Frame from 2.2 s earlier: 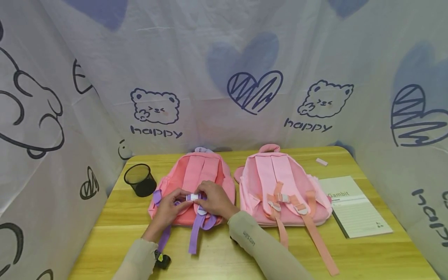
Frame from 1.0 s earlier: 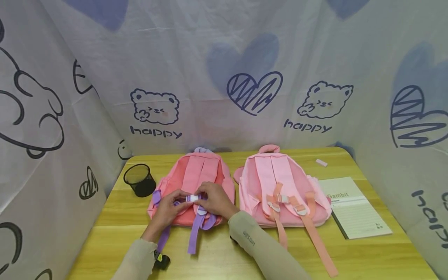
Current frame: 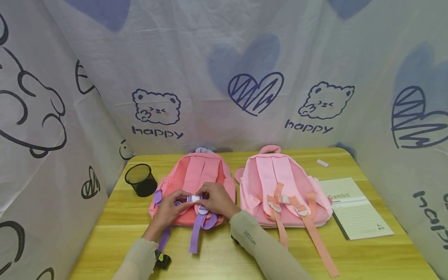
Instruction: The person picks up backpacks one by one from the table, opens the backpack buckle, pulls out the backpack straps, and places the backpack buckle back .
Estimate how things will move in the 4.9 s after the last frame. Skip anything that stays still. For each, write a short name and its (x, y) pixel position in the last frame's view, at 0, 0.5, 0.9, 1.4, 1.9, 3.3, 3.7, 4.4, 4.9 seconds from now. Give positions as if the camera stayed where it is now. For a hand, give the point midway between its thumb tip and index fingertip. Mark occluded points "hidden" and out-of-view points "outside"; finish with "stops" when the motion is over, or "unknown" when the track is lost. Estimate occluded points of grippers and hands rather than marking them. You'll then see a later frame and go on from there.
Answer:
left hand: (193, 196) (193, 195) (192, 194) (188, 191) (186, 190) (183, 189) stops
right hand: (196, 196) (197, 195) (198, 195) (199, 196) (198, 197) (189, 188) (187, 192) (185, 187) (188, 188)

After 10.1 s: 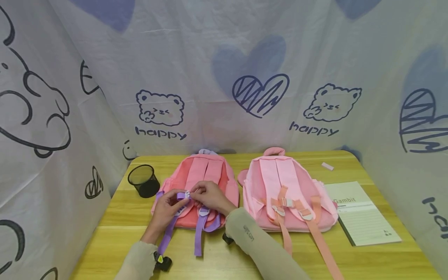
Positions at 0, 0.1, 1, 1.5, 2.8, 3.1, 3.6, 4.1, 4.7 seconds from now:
right hand: (190, 192) (190, 192) (191, 193) (193, 192) (196, 193) (196, 195) (197, 192) (197, 190) (199, 189)

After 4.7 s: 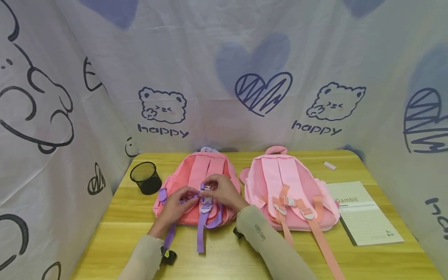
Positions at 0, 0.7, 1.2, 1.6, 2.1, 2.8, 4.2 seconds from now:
left hand: (199, 193) (199, 192) (202, 192) (201, 191) (204, 183) stops
right hand: (200, 187) (203, 186) (203, 186) (205, 184) (205, 182) stops

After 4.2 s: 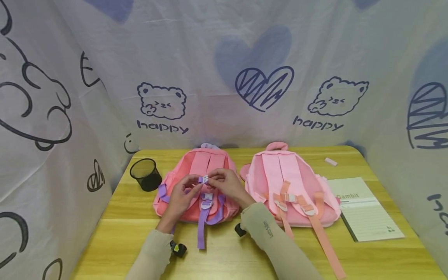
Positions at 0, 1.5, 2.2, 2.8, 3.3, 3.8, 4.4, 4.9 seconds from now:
left hand: (202, 179) (206, 184) (206, 184) (204, 183) (204, 184) (205, 184) (200, 187) (200, 189)
right hand: (207, 177) (209, 181) (212, 179) (212, 180) (214, 179) (215, 178) (219, 178) (218, 181)

